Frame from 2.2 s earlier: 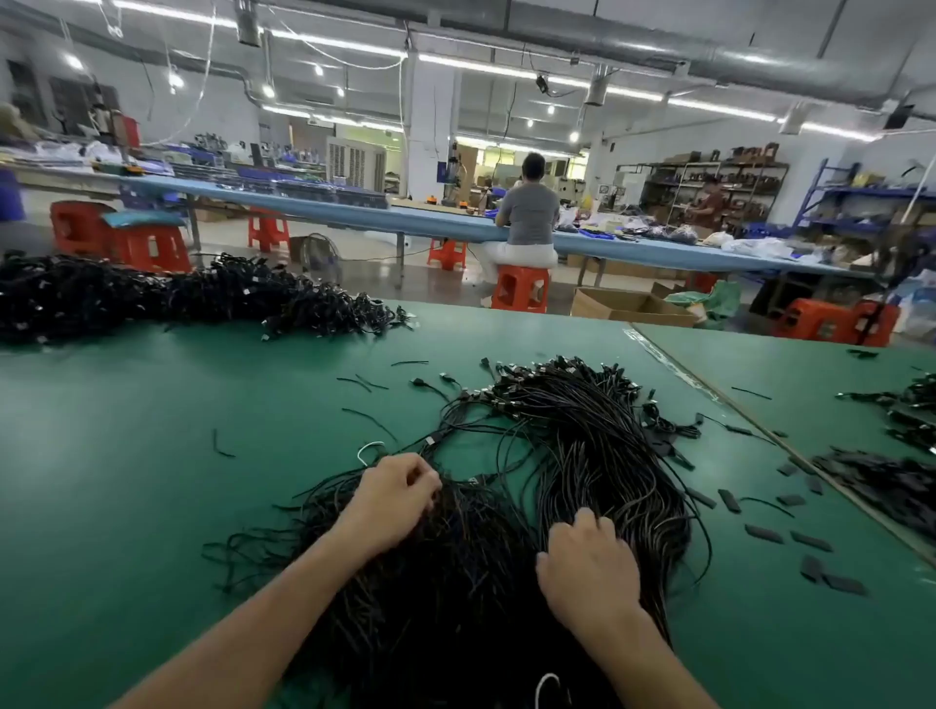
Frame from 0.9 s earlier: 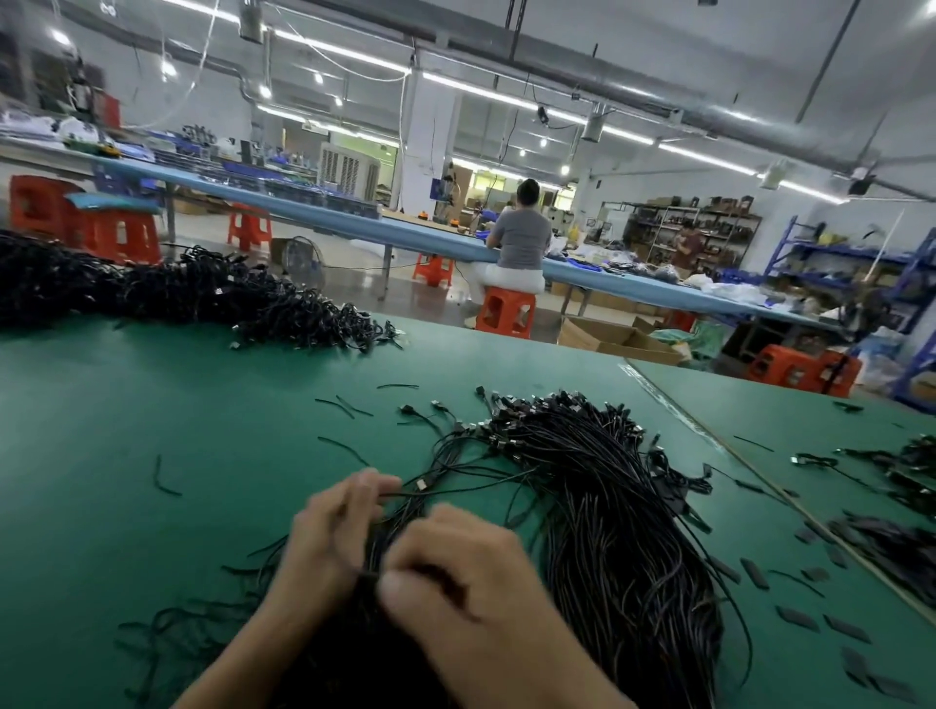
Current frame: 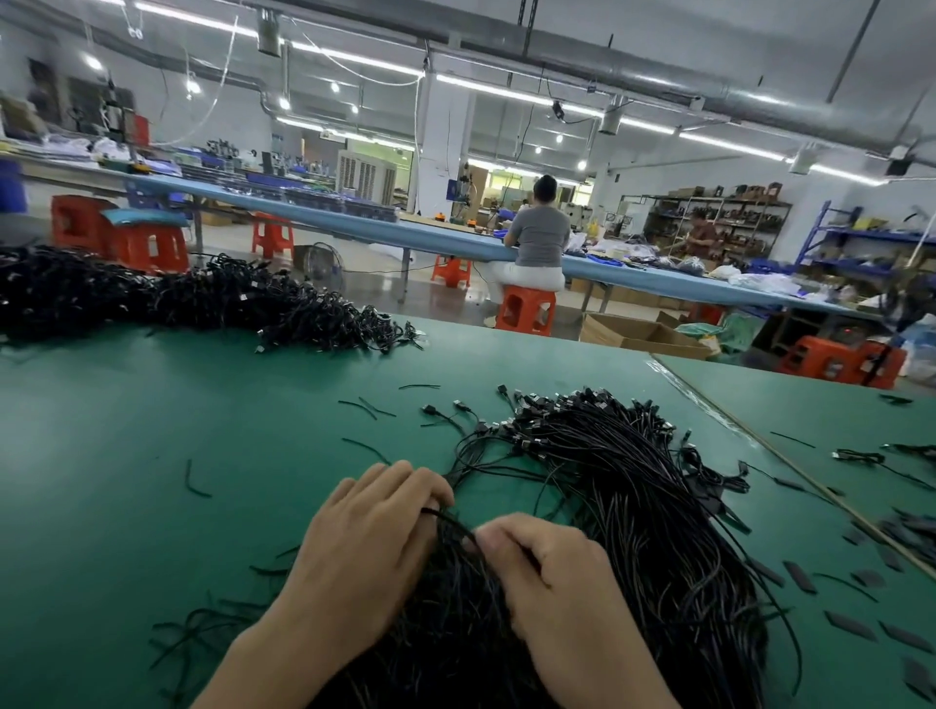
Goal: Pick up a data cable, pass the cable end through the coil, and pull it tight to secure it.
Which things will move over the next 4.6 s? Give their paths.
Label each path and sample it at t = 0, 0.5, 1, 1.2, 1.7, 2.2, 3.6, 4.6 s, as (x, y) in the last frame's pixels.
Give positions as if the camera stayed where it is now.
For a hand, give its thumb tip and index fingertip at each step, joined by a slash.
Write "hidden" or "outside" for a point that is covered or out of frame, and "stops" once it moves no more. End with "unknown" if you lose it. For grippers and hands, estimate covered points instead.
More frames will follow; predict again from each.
black USB data cable: (450, 522) (417, 518) (461, 471) (441, 455) (464, 529) (469, 548) (404, 525) (422, 527)
left hand: (434, 508)/(453, 510) (458, 506)/(427, 525) (371, 434)/(362, 487) (330, 422)/(340, 470) (464, 527)/(451, 564) (478, 511)/(499, 588) (391, 439)/(446, 435) (434, 467)/(461, 477)
right hand: (476, 522)/(459, 553) (569, 541)/(563, 559) (552, 531)/(558, 518) (576, 518)/(593, 567) (469, 533)/(462, 466) (484, 531)/(471, 555) (443, 579)/(445, 617) (455, 597)/(456, 631)

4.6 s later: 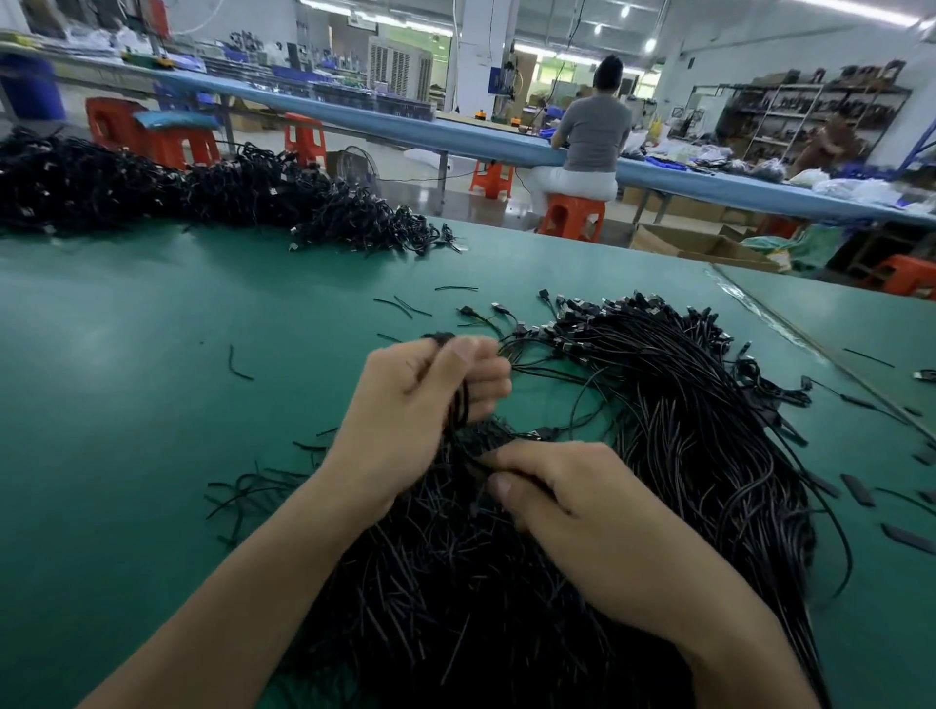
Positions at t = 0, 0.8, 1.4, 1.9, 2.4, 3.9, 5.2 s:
black USB data cable: (458, 402) (495, 468) (469, 411) (460, 399) (506, 432) (505, 472) (529, 396)
short black twist tie: hidden hidden hidden hidden (478, 365) (486, 455) (530, 407)
left hand: (471, 342)/(500, 356) (530, 398)/(493, 465) (472, 355)/(461, 444) (451, 334)/(478, 432) (503, 371)/(545, 369) (544, 585)/(524, 529) (535, 405)/(527, 409)
right hand: (490, 470)/(491, 502) (518, 441)/(527, 445) (565, 394)/(552, 451) (535, 477)/(553, 500) (518, 432)/(496, 427) (490, 482)/(489, 459) (541, 385)/(532, 393)

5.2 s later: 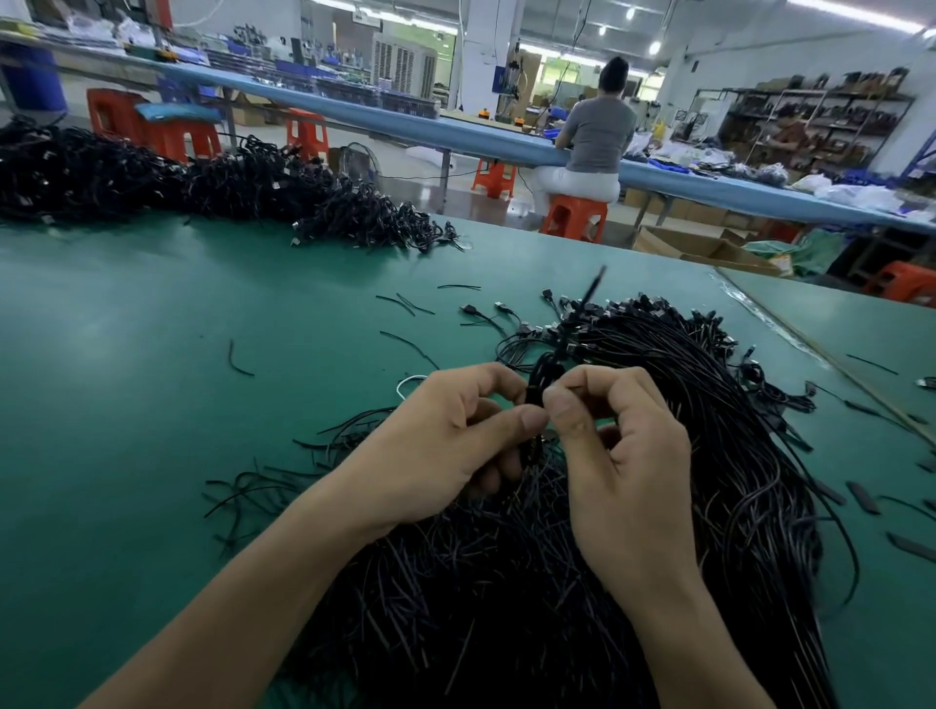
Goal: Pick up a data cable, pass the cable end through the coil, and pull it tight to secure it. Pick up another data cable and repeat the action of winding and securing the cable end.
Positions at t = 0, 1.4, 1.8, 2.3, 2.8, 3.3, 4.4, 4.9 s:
black USB data cable: (538, 398) (559, 378) (510, 380) (536, 364) (559, 382) (527, 377) (426, 401) (385, 397)
black USB data cable: hidden hidden hidden hidden hidden hidden (610, 446) (495, 475)
short black twist tie: (540, 409) (551, 407) (520, 403) (537, 408) (553, 412) hidden hidden hidden
left hand: (544, 407)/(536, 411) (554, 405)/(541, 402) (500, 377)/(537, 405) (549, 397)/(529, 344) (566, 416)/(532, 404) (540, 401)/(512, 368) (448, 406)/(456, 397) (488, 467)/(528, 369)
right hand: (551, 386)/(543, 394) (562, 383)/(555, 387) (530, 398)/(524, 398) (523, 410)/(512, 400) (559, 390)/(552, 393) (514, 414)/(500, 411) (611, 455)/(605, 461) (431, 460)/(457, 500)

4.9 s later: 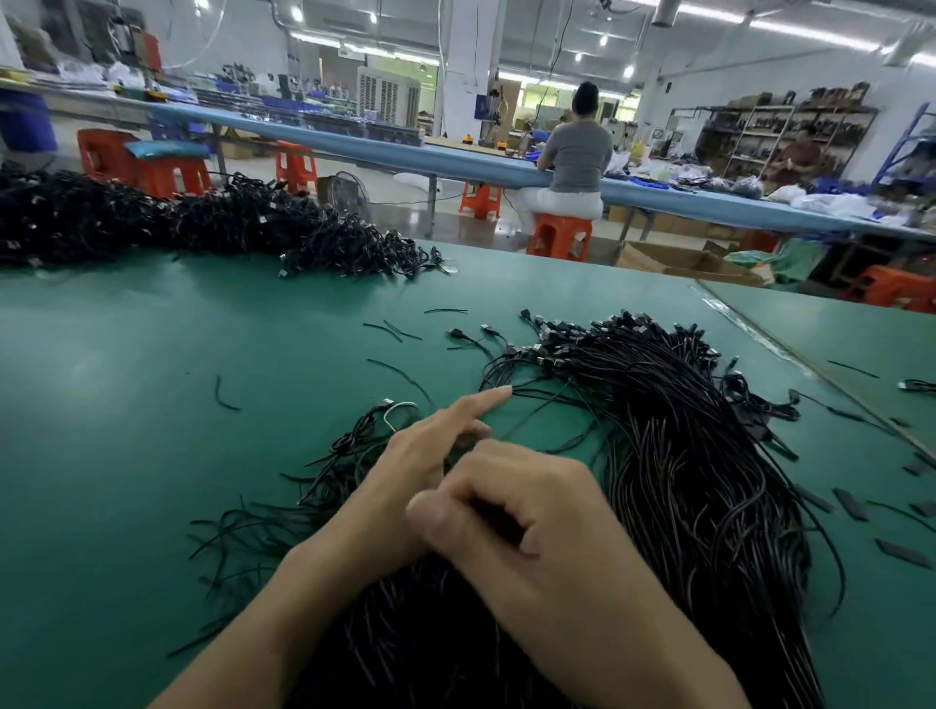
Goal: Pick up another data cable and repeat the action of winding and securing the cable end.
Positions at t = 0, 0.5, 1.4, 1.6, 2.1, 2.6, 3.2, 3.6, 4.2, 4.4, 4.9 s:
black USB data cable: (475, 504) (422, 507) (481, 424) (484, 433) (478, 388) (526, 434) (450, 435) (517, 474) (442, 427) (491, 456) (457, 413)
left hand: (473, 494)/(508, 396) (436, 500)/(502, 483) (484, 426)/(460, 461) (487, 458)/(494, 461) (422, 372)/(435, 373) (516, 426)/(472, 527) (454, 372)/(491, 357) (527, 426)/(512, 536) (451, 366)/(481, 339) (513, 423)/(518, 494) (440, 337)/(414, 395)
right hand: (405, 495)/(432, 534) (453, 472)/(449, 512) (522, 463)/(585, 354) (471, 461)/(480, 369) (605, 425)/(592, 434) (556, 415)/(539, 435) (472, 495)/(505, 538) (520, 458)/(527, 476) (468, 488)/(490, 530) (497, 476)/(506, 495) (509, 441)/(490, 465)

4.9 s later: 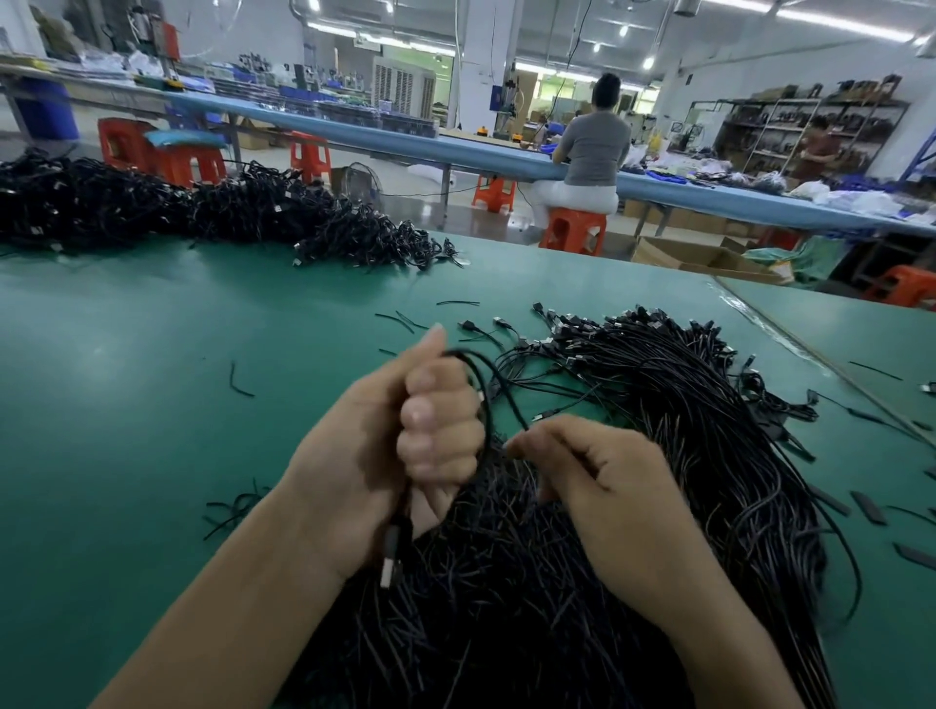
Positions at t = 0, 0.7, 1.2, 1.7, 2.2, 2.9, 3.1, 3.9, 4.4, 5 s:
black USB data cable: (471, 402) (501, 481) (497, 470) (496, 484) (452, 415) (451, 416) (455, 416) (499, 436) (461, 408) (489, 479)
short black twist tie: hidden hidden hidden hidden hidden hidden hidden (472, 384) (470, 450) (488, 462)
left hand: (456, 325)/(430, 382) (537, 415)/(534, 509) (532, 410)/(469, 486) (515, 395)/(542, 532) (452, 364)/(458, 459) (436, 354)/(460, 447) (438, 356)/(462, 445) (489, 372)/(499, 480) (442, 343)/(512, 401) (504, 384)/(476, 498)
right hand: (522, 432)/(502, 456) (524, 461)/(540, 472) (516, 480)/(529, 473) (518, 440)/(526, 447) (500, 564)/(542, 575) (525, 503)/(541, 520) (531, 485)/(537, 506) (537, 407)/(548, 407) (479, 456)/(472, 458) (488, 467)/(485, 467)

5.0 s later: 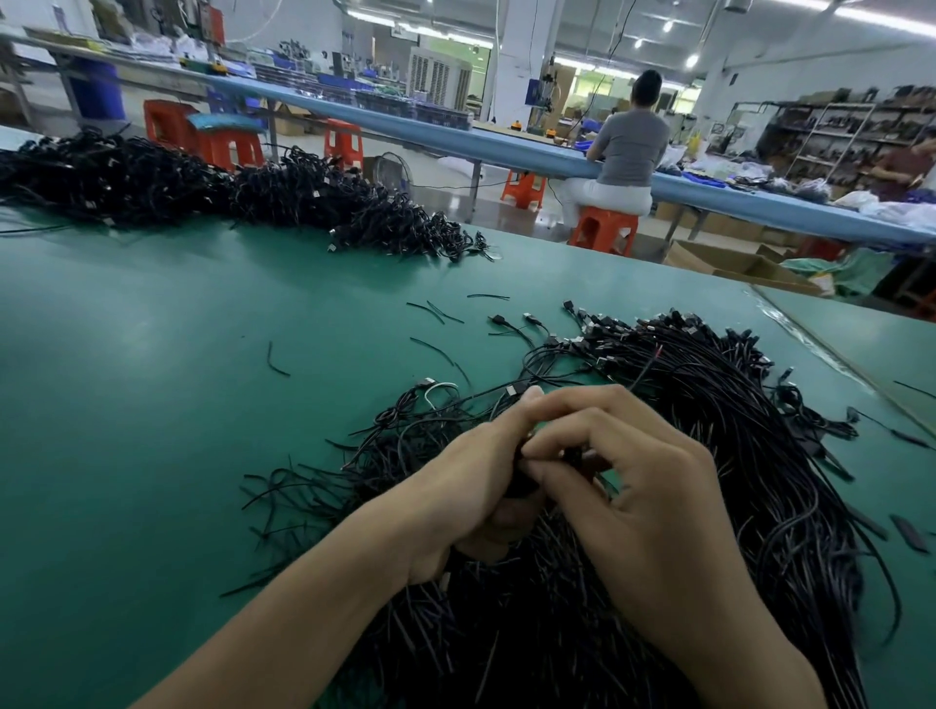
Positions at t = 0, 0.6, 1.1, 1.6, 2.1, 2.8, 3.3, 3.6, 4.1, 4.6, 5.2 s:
black USB data cable: (529, 471) (550, 487) (548, 494) (540, 479) (556, 468) (544, 435) (553, 416) (574, 380) (585, 411) (542, 431) (592, 403)
short black twist tie: (527, 454) (543, 466) (552, 461) (562, 456) (568, 446) hidden hidden hidden hidden (556, 427) (588, 423)
left hand: (547, 378)/(515, 489) (558, 542)/(565, 531) (561, 539)/(571, 538) (558, 471)/(572, 488) (586, 497)/(603, 501) (552, 397)/(543, 447) (549, 377)/(563, 417) (569, 383)/(587, 401) (564, 412)/(623, 420) (546, 417)/(567, 403) (592, 445)/(578, 440)
right hand: (529, 459)/(528, 459) (542, 498)/(536, 447) (544, 497)/(556, 487) (565, 462)/(571, 467) (568, 452)/(572, 464) (553, 443)/(550, 435) (561, 429)/(562, 439) (568, 401)/(552, 438) (610, 407)/(579, 422) (549, 430)/(546, 441) (596, 404)/(591, 421)

